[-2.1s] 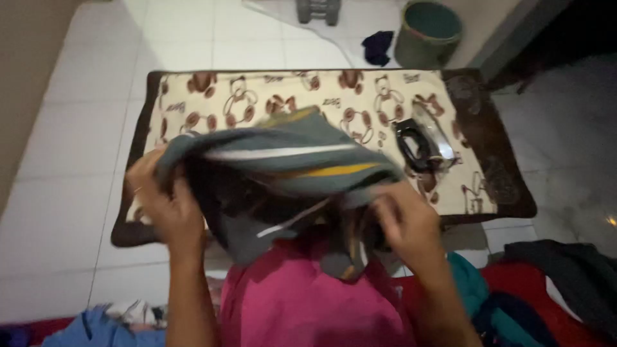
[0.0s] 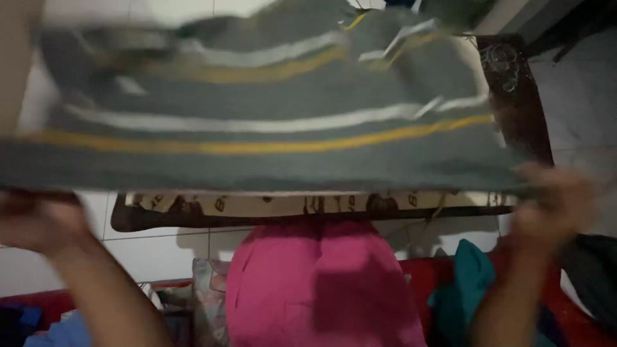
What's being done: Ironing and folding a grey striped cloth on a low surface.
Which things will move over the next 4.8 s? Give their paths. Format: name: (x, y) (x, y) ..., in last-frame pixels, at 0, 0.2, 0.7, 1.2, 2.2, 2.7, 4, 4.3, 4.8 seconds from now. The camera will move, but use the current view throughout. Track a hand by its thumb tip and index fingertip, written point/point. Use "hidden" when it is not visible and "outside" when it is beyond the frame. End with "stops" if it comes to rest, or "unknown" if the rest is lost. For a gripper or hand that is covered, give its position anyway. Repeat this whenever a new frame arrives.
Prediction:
grey cloth with white and yellow stripes: (275, 106) (302, 136) (300, 132) (301, 135) (316, 91) (351, 13) (294, 87) (287, 85) (311, 106)
black and silver clothes iron: (460, 117) (460, 117) (460, 117) (460, 117) (460, 117) (460, 117) (460, 117) (466, 110) (522, 145)
left hand: (43, 207)/(48, 192) (144, 235)/(142, 225) (156, 219)/(155, 217) (150, 213)/(140, 212) (111, 49)/(114, 50) (52, 17)/(65, 11) (398, 181)/(396, 143) (393, 166)/(391, 141) (444, 216)/(451, 182)
right hand: (514, 200)/(510, 192) (422, 235)/(416, 222) (434, 203)/(458, 202) (456, 225)/(460, 221) (572, 73)/(569, 84) unknown

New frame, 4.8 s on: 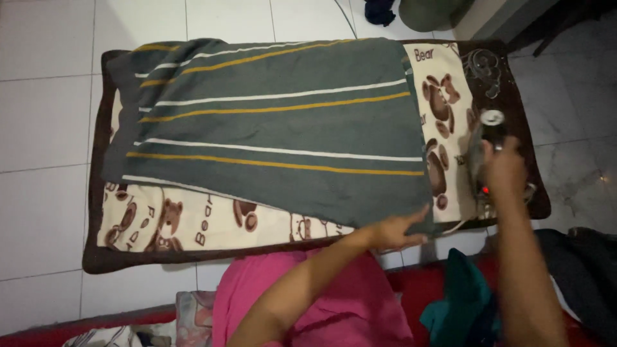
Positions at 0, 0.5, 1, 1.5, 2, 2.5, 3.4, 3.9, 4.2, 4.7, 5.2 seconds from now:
grey cloth with white and yellow stripes: (280, 127) (268, 120) stops
black and silver clothes iron: (492, 159) (388, 174) (320, 180) (304, 172) (418, 178) (319, 191) (362, 193) (374, 141) (340, 171) (303, 122) (278, 181)
left hand: (420, 233)/(425, 198) (260, 160)/(257, 149) (221, 158)/(205, 140) (206, 158)/(196, 140) (206, 159)/(195, 139) (202, 157)/(192, 138) (202, 155)/(193, 138) (201, 158)/(192, 140) (193, 159)/(185, 141) (174, 164)/(161, 147) (120, 143)/(88, 136)
right hand: (482, 141)/(508, 141) (395, 160)/(409, 153) (318, 166)/(339, 159) (302, 160)/(322, 151) (415, 155)/(440, 153) (317, 175)/(336, 164) (358, 182)/(371, 161) (369, 124)/(391, 118) (335, 164)/(345, 144) (297, 112)/(315, 102) (287, 183)/(290, 164)

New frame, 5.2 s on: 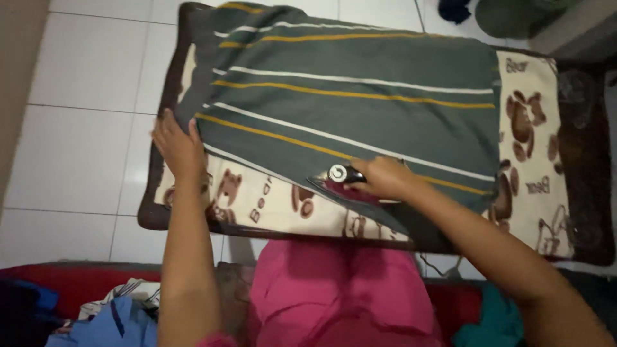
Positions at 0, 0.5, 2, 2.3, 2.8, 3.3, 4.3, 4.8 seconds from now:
grey cloth with white and yellow stripes: (342, 111) (342, 118) (332, 119) (332, 119) (334, 117) (334, 115) (331, 119) (329, 116)
black and silver clothes iron: (355, 185) (367, 111) (402, 145) (302, 119) (426, 167) (312, 172) (467, 216) (392, 127)
left hand: (194, 118)/(165, 106) (195, 101)/(180, 105) (177, 101)/(168, 108) (174, 102)/(167, 110) (177, 104)/(171, 112) (170, 144)/(164, 145) (177, 137)/(170, 135) (316, 138)/(313, 118)
right hand: (350, 186)/(355, 166) (354, 101)/(373, 92) (390, 145)/(401, 122) (291, 122)/(303, 104) (413, 163)/(430, 150) (301, 170)/(317, 152) (459, 200)/(482, 195) (385, 115)/(406, 106)

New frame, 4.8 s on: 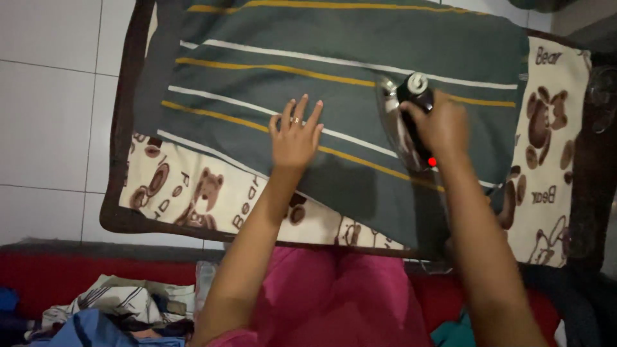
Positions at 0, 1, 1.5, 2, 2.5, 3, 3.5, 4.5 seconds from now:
grey cloth with white and yellow stripes: (337, 101) (339, 106) (342, 109) (333, 99) (338, 94) (322, 93) (333, 100) (345, 99)
black and silver clothes iron: (409, 120) (292, 162) (235, 152) (432, 199) (403, 200) (485, 227) (377, 172) (352, 140)
left hand: (320, 126)/(318, 102) (142, 122)/(139, 117) (153, 123)/(146, 117) (147, 117)/(139, 111) (151, 120)/(139, 114) (135, 122)/(125, 117) (150, 128)/(143, 123) (153, 120)/(139, 117)
right hand: (403, 106)/(428, 97) (279, 160)/(294, 140) (215, 148)/(234, 129) (421, 182)/(448, 176) (396, 185)/(420, 178) (482, 208)/(509, 203) (370, 163)/(390, 152) (335, 139)/(348, 123)

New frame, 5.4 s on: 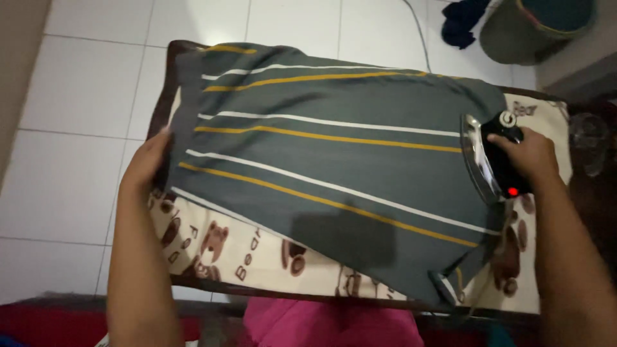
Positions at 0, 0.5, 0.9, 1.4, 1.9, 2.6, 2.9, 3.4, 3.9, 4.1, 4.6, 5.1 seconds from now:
grey cloth with white and yellow stripes: (342, 159) (338, 158) (337, 153) (334, 155) (331, 152) (323, 154) (323, 152) (325, 154) (325, 156) (322, 159) (330, 159) (331, 158)
black and silver clothes iron: (494, 156) (294, 135) (312, 103) (470, 149) (244, 146) (286, 174) (222, 170) (311, 187) (505, 188) (480, 186) (296, 197) (416, 249)
left hand: (166, 130)/(176, 139) (168, 105)/(166, 111) (158, 107)/(162, 119) (171, 117)/(165, 125) (160, 155)/(159, 165) (143, 157)/(149, 163) (99, 178)/(119, 172) (119, 175)/(131, 175) (125, 177)/(135, 176) (118, 178)/(131, 179) (107, 190)/(124, 185) (267, 168)/(256, 143)
right hand: (485, 138)/(508, 136) (275, 129)/(293, 116) (297, 95)/(312, 83) (457, 128)/(481, 128) (217, 141)/(230, 124) (260, 180)/(268, 156) (197, 179)/(213, 159) (291, 191)/(313, 177) (497, 167)/(533, 158) (476, 165)/(502, 158) (280, 197)/(292, 187) (414, 249)/(435, 239)

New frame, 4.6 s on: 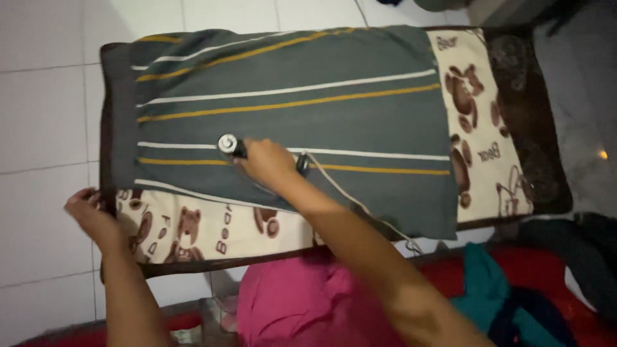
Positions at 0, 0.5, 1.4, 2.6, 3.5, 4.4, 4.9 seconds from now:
black and silver clothes iron: (258, 162) (389, 191) (294, 200) (513, 122) (511, 130) (505, 150) (505, 150)
left hand: (69, 195)/(87, 189) (221, 137)/(205, 117) (85, 183)/(69, 150) (320, 154)/(307, 130) (318, 154)/(305, 130) (160, 184)/(137, 189) (148, 163)/(114, 168)
right hand: (239, 160)/(249, 150) (372, 180)/(390, 168) (277, 199)/(287, 181) (494, 115)/(509, 111) (467, 150)/(474, 140) (480, 222)/(493, 226) (454, 215)/(459, 212)

